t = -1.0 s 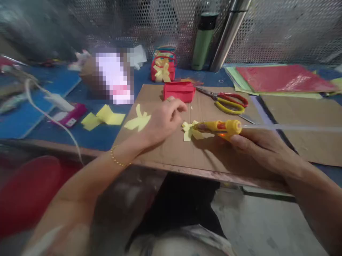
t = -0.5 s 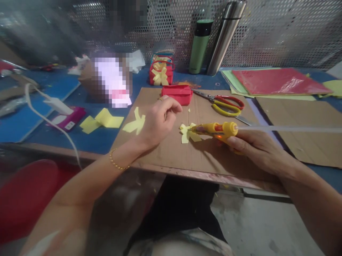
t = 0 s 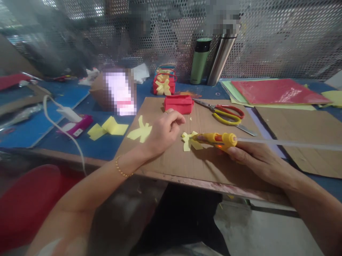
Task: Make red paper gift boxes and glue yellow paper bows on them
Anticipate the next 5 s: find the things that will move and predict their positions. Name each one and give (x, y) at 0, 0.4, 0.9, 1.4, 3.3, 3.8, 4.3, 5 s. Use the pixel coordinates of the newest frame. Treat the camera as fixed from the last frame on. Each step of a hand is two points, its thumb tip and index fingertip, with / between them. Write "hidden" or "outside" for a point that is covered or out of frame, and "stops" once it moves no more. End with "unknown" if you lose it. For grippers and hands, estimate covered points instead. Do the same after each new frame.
yellow hot glue gun: (220, 140) (220, 140) (220, 139) (221, 139) hidden hidden (315, 136) (315, 136)
left hand: (173, 124)/(182, 127) (173, 125)/(182, 126) (175, 127)/(183, 129) (175, 127)/(183, 129) (194, 152)/(192, 137) (183, 139)/(188, 132) (178, 129)/(186, 126) (181, 123)/(182, 123)

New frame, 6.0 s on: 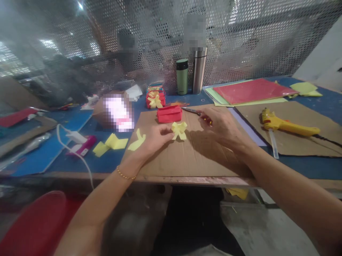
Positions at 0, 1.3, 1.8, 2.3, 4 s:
red paper gift box: (169, 114) (169, 114) (169, 114) (170, 115) (179, 109)
left hand: (175, 135)/(172, 137) (164, 124)/(163, 127) unknown
right hand: (202, 122)/(193, 115) (234, 109)/(231, 114) unknown

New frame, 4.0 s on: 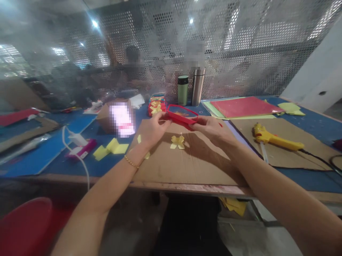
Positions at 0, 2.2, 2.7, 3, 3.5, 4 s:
left hand: (170, 121)/(170, 118) (173, 124)/(171, 124) (172, 115)/(173, 124) unknown
right hand: (189, 126)/(186, 126) (184, 122)/(185, 120) (186, 121)/(186, 121) (184, 125)/(183, 127) (185, 120)/(189, 127) (184, 120)/(190, 128)

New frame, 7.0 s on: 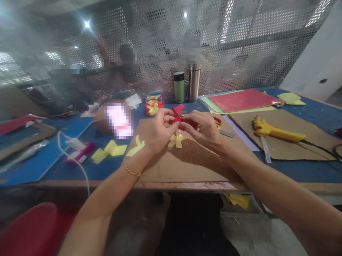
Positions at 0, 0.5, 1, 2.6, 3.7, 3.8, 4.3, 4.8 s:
yellow hot glue gun: (273, 132) (273, 132) (273, 132) (219, 119) (207, 131) (207, 131) stops
left hand: (179, 123)/(174, 116) (175, 121)/(173, 110) (173, 120)/(170, 113) (175, 121)/(171, 112) (177, 124)/(175, 113) stops
right hand: (180, 124)/(179, 124) (179, 127)/(178, 123) (199, 119)/(196, 118) (220, 127)/(211, 134) (212, 137)/(203, 134) (212, 137)/(204, 134) (211, 139)/(206, 135) (208, 139)/(208, 138)

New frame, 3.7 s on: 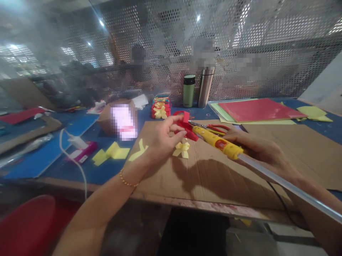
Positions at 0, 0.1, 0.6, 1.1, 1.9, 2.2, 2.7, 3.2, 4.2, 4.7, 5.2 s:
yellow hot glue gun: (222, 145) (222, 146) (221, 147) (221, 149) (219, 150) (218, 149) (227, 139) (228, 140) (267, 133) (281, 150) (290, 160)
right hand: (228, 155)/(215, 148) (229, 155)/(217, 148) (227, 157)/(219, 149) (224, 157)/(222, 153) (225, 157)/(222, 153) (225, 156)/(220, 151) (229, 149)/(229, 155) (232, 149)/(232, 154) (273, 145)/(261, 137) (258, 143)/(255, 137) (192, 135)/(191, 131)

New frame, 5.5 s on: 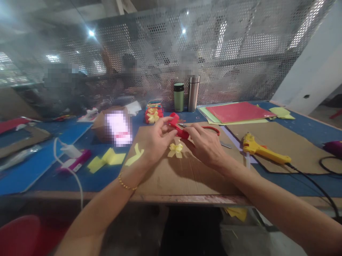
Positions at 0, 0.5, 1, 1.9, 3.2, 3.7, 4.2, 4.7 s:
red paper gift box: (178, 127) (178, 126) (178, 126) (178, 125) (179, 126) (176, 125) (185, 124) (190, 126)
left hand: (179, 131)/(174, 120) (179, 131)/(175, 120) (178, 131)/(174, 118) (179, 133)/(176, 120) (179, 131)/(178, 118) (169, 124)/(167, 113) (174, 129)/(172, 113) (165, 134)/(173, 117)
right hand: (182, 136)/(182, 135) (183, 136)/(181, 133) (181, 138)/(178, 132) (180, 140)/(176, 134) (179, 142)/(175, 132) (188, 137)/(184, 125) (199, 120)/(194, 128) (203, 117)/(196, 118)

